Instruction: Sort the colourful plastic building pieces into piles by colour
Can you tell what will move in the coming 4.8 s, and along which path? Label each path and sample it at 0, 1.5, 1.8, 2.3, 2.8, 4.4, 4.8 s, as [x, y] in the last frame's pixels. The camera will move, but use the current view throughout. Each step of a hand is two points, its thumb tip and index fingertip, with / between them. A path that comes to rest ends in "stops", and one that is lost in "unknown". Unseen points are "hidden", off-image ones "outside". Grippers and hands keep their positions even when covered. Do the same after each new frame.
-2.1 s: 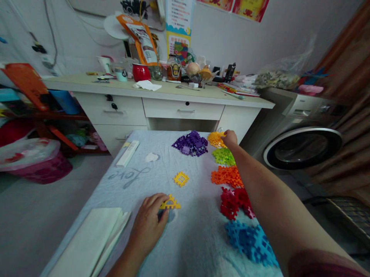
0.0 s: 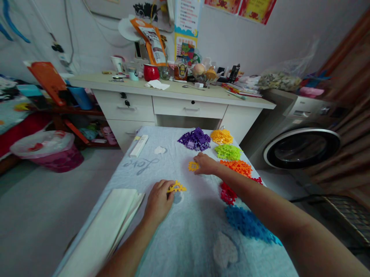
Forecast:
yellow square piece: [194, 166] [225, 133] hidden hidden hidden hidden hidden
yellow triangular piece: [177, 188] [174, 185] [175, 185] [175, 184] [187, 171] [226, 133] hidden
left hand: [171, 192]/[176, 184] [169, 189]/[172, 182] [169, 189]/[172, 181] [164, 188]/[170, 177] [166, 187]/[168, 177] [169, 189]/[171, 181] [169, 189]/[171, 182]
right hand: [195, 173]/[195, 163] [226, 135]/[228, 132] [226, 138]/[226, 134] [181, 190]/[181, 176] [194, 175]/[188, 166] [230, 135]/[229, 134] [227, 136]/[228, 133]

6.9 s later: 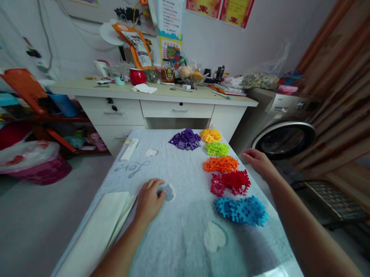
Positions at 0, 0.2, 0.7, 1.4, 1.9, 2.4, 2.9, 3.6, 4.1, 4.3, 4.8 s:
pile of blue pieces: [241, 210] [241, 210] [241, 210] [237, 208] [229, 209] [186, 185] [176, 181] [183, 183] [176, 178] [175, 175] [176, 191]
pile of red pieces: [230, 182] [230, 182] [230, 182] [230, 182] [230, 182] [230, 182] [230, 182] [222, 185] [196, 184] [185, 180] [191, 178]
left hand: [163, 190]/[165, 183] [165, 192]/[167, 186] [167, 196]/[175, 189] [216, 248]/[212, 203] [232, 232]/[228, 196] [189, 195]/[177, 169] [176, 190]/[163, 171] [190, 213]/[186, 179] [193, 205]/[184, 176] [190, 194]/[176, 171] [171, 181]/[164, 170]
right hand: [242, 154]/[241, 157] [251, 175]/[250, 176] [265, 200]/[258, 197] [255, 202]/[252, 195] [238, 202]/[233, 197] [192, 182]/[193, 173] [226, 169]/[223, 164] [227, 176]/[233, 170] [200, 177]/[204, 167] [187, 177]/[185, 168] [221, 154]/[220, 151]

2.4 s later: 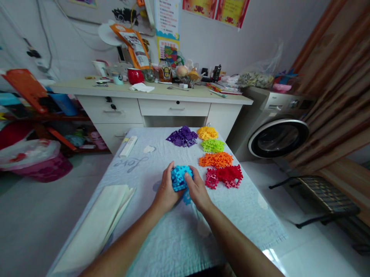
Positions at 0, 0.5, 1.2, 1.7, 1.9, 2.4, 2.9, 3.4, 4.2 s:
pile of blue pieces: [181, 178] [172, 175] [179, 176] [171, 172] [170, 169] [171, 183] [171, 182] [173, 181] [170, 187]
pile of red pieces: [224, 177] [224, 177] [216, 179] [190, 177] [180, 173] [185, 171] [185, 171] [185, 171] [181, 173]
pile of orange pieces: [216, 160] [216, 160] [216, 160] [216, 160] [216, 160] [216, 160] [210, 161] [202, 163] [196, 180]
left hand: [183, 186]/[172, 163] [171, 182]/[159, 164] [185, 204]/[181, 173] [187, 196]/[179, 169] [184, 186]/[171, 164] [166, 174]/[160, 164] [174, 178]/[167, 165] [174, 179]/[169, 165] [163, 163]/[156, 160]
right hand: [186, 174]/[187, 167] [218, 163]/[216, 158] [220, 170]/[227, 164] [194, 171]/[198, 162] [182, 170]/[179, 162] [214, 150]/[214, 147] [217, 154]/[221, 153] [204, 160]/[204, 156] [192, 161]/[192, 156]

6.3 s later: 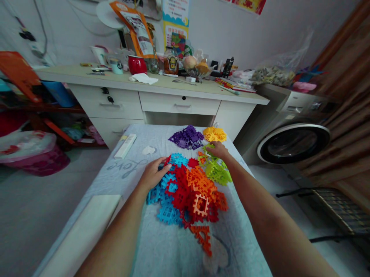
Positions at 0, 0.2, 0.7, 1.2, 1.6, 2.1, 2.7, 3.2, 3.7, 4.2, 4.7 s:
pile of blue pieces: [165, 196] [165, 196] [165, 196] [165, 196] [165, 196] [163, 195] [158, 196] [156, 205] [156, 211] stops
pile of red pieces: [185, 196] [185, 196] [185, 196] [185, 196] [185, 196] [185, 196] [183, 209] [186, 219] [184, 220] [180, 215] [180, 215]
pile of orange pieces: [202, 189] [202, 189] [202, 189] [202, 189] [202, 189] [202, 189] [202, 206] [208, 205] [209, 215] [207, 208] [207, 208]
pile of lime green pieces: [216, 168] [216, 167] [215, 167] [213, 170] [210, 173] [205, 172] [202, 173] [214, 178] [194, 177] [198, 176] [198, 176]
left hand: [170, 165]/[169, 159] [171, 165]/[170, 159] [171, 165]/[170, 158] [172, 166]/[170, 156] [171, 165]/[170, 154] [168, 160]/[167, 152] [165, 157]/[167, 153] [171, 165]/[170, 157] stops
right hand: [206, 148]/[209, 145] [207, 152]/[208, 147] [219, 150]/[218, 151] [209, 159]/[208, 157] [203, 169]/[202, 171] [195, 153]/[198, 159] [178, 174]/[175, 168] [225, 167]/[228, 162] [199, 171]/[198, 162] [204, 135]/[203, 134] [203, 130]/[208, 126]

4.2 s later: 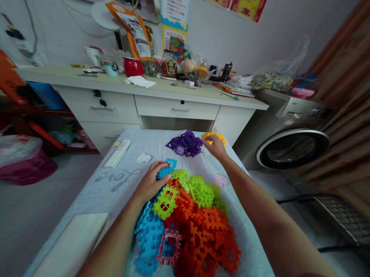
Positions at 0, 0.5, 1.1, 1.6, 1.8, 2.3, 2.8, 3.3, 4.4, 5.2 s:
pile of yellow pieces: [215, 138] [210, 143] [213, 148] [222, 147] [225, 150] [228, 149] [234, 149] [243, 158] hidden hidden
pile of purple pieces: [186, 144] [186, 144] [186, 144] [186, 144] [186, 144] [186, 144] [186, 144] [186, 144] [184, 147] [185, 166]
left hand: [169, 175]/[168, 166] [169, 175]/[169, 166] [168, 175]/[168, 166] [169, 175]/[169, 166] [169, 175]/[168, 166] [168, 175]/[168, 166] [168, 175]/[168, 166] [168, 175]/[169, 167] [169, 175]/[169, 166] [167, 174]/[163, 160]
right hand: [204, 142]/[203, 141] [202, 136]/[207, 131] [206, 142]/[210, 136] [207, 142]/[208, 139] [211, 142]/[210, 140] [208, 150]/[210, 148] [216, 143]/[214, 141] [234, 145]/[232, 145] [183, 138]/[185, 135] [172, 142]/[172, 143]

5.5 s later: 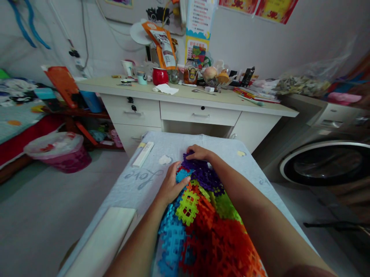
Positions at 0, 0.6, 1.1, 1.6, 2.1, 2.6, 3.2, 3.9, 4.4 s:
pile of blue pieces: [172, 239] [171, 238] [171, 237] [167, 252] [178, 253] [193, 238] [188, 244] [184, 231] [185, 261]
pile of red pieces: [198, 245] [198, 245] [198, 245] [201, 255] [202, 247] [203, 242] [203, 226] [200, 222] [204, 231]
pile of orange pieces: [228, 240] [228, 240] [228, 240] [230, 245] [219, 231] [218, 204] [211, 189] [208, 187] [211, 201]
pile of lime green pieces: [224, 206] [224, 206] [224, 206] [221, 201] [229, 206] [197, 199] [217, 208] [215, 209] [226, 223]
pile of purple pieces: [202, 174] [212, 191] [209, 192] [220, 238] [213, 215] [220, 206] [205, 195] [205, 168] [218, 192]
left hand: [187, 177]/[181, 162] [188, 179]/[187, 169] [191, 180]/[189, 170] [205, 191]/[201, 179] outside/[189, 214] [201, 230]/[198, 194] [200, 223]/[200, 205] [203, 189]/[193, 161] [208, 200]/[210, 170]
right hand: [187, 159]/[187, 155] [210, 191]/[208, 188] [210, 177]/[213, 166] [213, 217]/[208, 182] outside/[238, 223] [229, 222]/[232, 194] [211, 171]/[214, 157] [207, 166]/[205, 160] [219, 187]/[212, 173]

